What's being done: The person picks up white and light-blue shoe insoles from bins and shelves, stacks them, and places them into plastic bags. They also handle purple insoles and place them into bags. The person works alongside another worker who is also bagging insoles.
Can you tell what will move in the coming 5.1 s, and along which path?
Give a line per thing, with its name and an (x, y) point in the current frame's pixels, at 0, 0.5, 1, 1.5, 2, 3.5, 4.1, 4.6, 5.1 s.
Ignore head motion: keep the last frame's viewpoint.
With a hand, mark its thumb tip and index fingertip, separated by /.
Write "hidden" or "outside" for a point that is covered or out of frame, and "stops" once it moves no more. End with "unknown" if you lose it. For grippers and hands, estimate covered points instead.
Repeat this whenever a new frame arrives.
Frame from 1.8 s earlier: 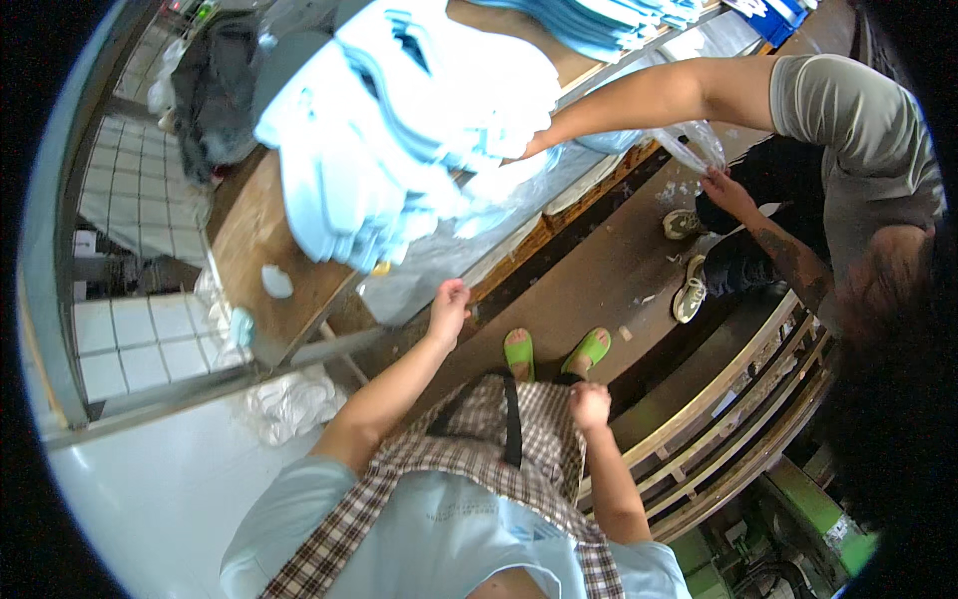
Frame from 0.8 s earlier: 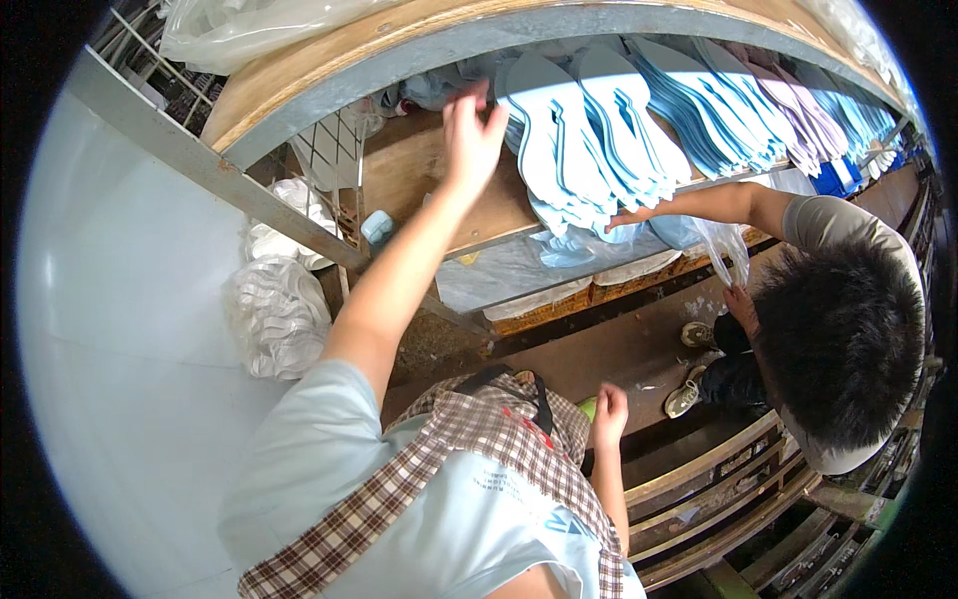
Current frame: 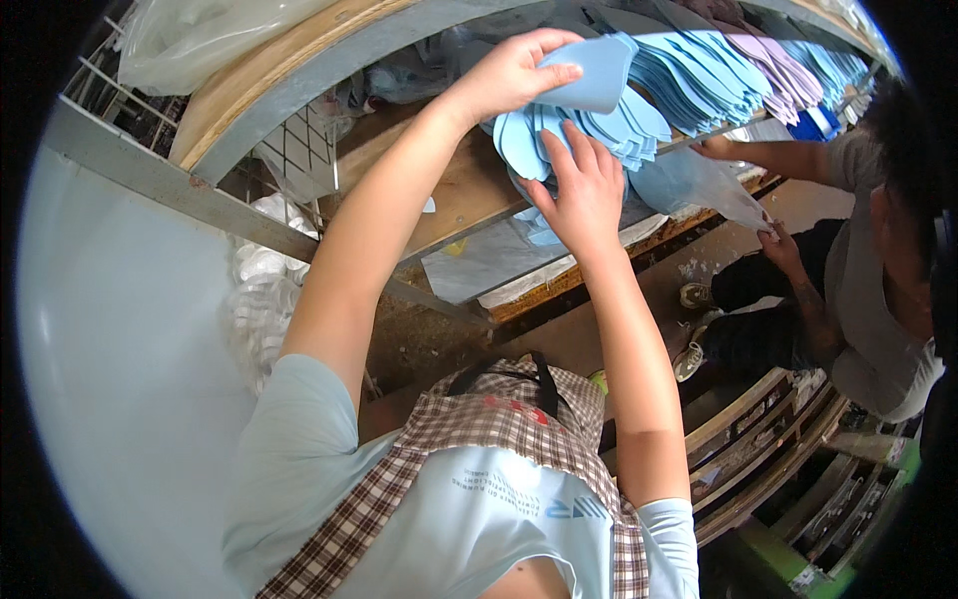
light-blue forked shoe piece: (581, 78) (600, 96) (594, 85) (592, 88) (595, 93) (564, 64) (543, 94) (543, 94) hidden
left hand: (579, 73)/(586, 48) (595, 82)/(599, 61) (585, 80)/(590, 66) (584, 85)/(586, 69) (586, 84)/(587, 67) (553, 10)/outside (496, 227)/(485, 203) (418, 469)/(413, 467) (377, 485)/(377, 482)
right hand: (535, 183)/(549, 136) (534, 178)/(553, 137) (609, 140)/(613, 96) (601, 136)/(610, 84) (602, 134)/(614, 81) (556, 338)/(552, 327) (586, 372)/(587, 333) (594, 417)/(594, 418) (515, 382)/(521, 382)

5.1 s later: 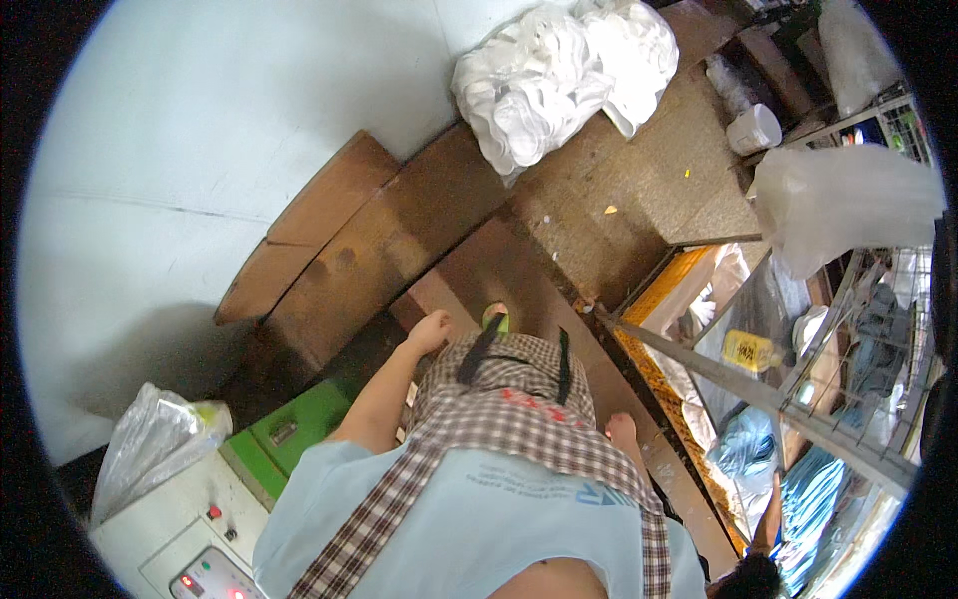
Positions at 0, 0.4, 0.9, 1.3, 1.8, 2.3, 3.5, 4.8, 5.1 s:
left hand: (449, 328)/(446, 318) (374, 244)/(375, 243) (385, 146)/(386, 146) (418, 108)/(424, 108) (412, 167)/(419, 167) (429, 163)/(433, 162) (429, 166)/(434, 165) (419, 152)/(425, 153) (427, 180)/(423, 177)
right hand: (610, 419)/(608, 420) (543, 280)/(544, 279) (534, 241)/(538, 243) (385, 293)/(388, 295) (361, 290)/(365, 294) (363, 296)/(368, 300) (376, 294)/(382, 299) (379, 300)/(386, 305) (409, 335)/(411, 336)

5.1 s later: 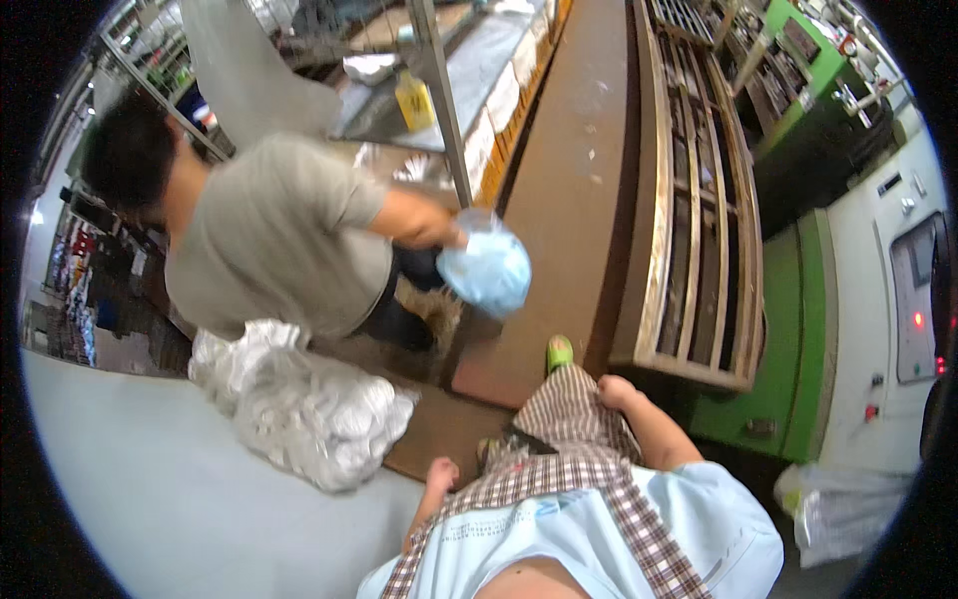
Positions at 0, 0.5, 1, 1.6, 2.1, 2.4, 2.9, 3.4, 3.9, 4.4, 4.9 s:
left hand: (454, 467)/(453, 471) (498, 304)/(493, 298) (485, 200)/(478, 206) (564, 54)/(559, 56) outside outside outside outside outside outside outside
right hand: (600, 394)/(601, 393) (633, 306)/(631, 304) (644, 181)/(642, 184) (664, 110)/(663, 115) (627, 19)/(624, 20) (626, 0)/(624, 1) outside outside outside outside outside

